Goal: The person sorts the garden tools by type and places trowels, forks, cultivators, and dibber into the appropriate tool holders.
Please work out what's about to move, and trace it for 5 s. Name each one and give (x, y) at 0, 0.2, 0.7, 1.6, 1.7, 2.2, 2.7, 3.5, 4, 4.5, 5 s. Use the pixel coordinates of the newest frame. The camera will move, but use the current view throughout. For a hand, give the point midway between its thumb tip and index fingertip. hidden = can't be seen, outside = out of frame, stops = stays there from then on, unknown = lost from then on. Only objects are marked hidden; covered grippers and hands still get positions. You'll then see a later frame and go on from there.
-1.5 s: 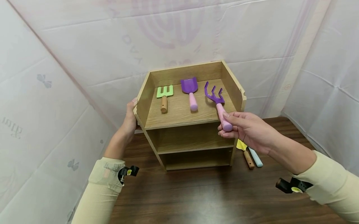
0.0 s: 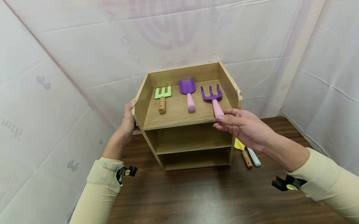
right hand: (214, 115) (212, 114) (213, 112) (211, 114) (211, 114) (211, 115) (213, 117) (211, 128) (224, 130) (235, 129) (243, 141)

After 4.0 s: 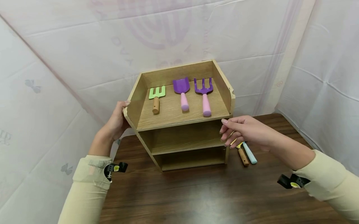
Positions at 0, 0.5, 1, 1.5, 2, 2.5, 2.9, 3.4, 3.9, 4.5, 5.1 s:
light blue hand cultivator: (245, 145) (245, 145) (245, 145) (245, 145) (245, 145) (242, 144) (240, 143) (241, 142) (245, 143) (247, 142) (248, 131)
right hand: (218, 129) (230, 128) (238, 140) (242, 149) (248, 155) (247, 156) (247, 155) (247, 153) (246, 154) (247, 151) (249, 141)

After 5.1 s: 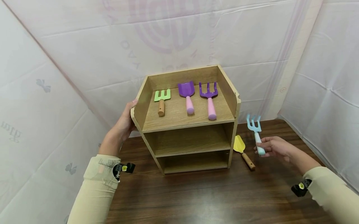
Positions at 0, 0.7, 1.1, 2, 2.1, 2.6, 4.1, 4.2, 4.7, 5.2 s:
light blue hand cultivator: (256, 134) (256, 129) (255, 128) (261, 124) (262, 123) (261, 123) (263, 125) (263, 125) stops
right hand: (252, 145) (252, 141) (251, 139) (256, 135) (255, 134) (254, 133) (256, 134) (255, 134) (253, 136) (252, 136)

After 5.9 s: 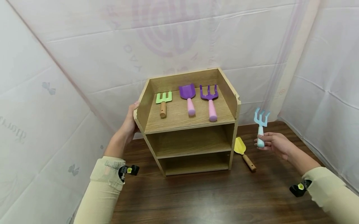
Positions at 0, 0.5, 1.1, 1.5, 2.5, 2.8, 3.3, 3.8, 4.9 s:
light blue hand cultivator: (261, 128) (259, 126) (260, 122) (257, 117) (255, 98) (259, 89) (254, 86) (247, 89) (223, 104)
right hand: (253, 137) (251, 136) (253, 132) (251, 128) (249, 112) (252, 105) (249, 104) (244, 108) (222, 125)

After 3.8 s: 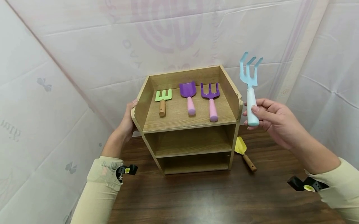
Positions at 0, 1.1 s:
light blue hand cultivator: (250, 89) (225, 104)
right hand: (247, 108) (223, 126)

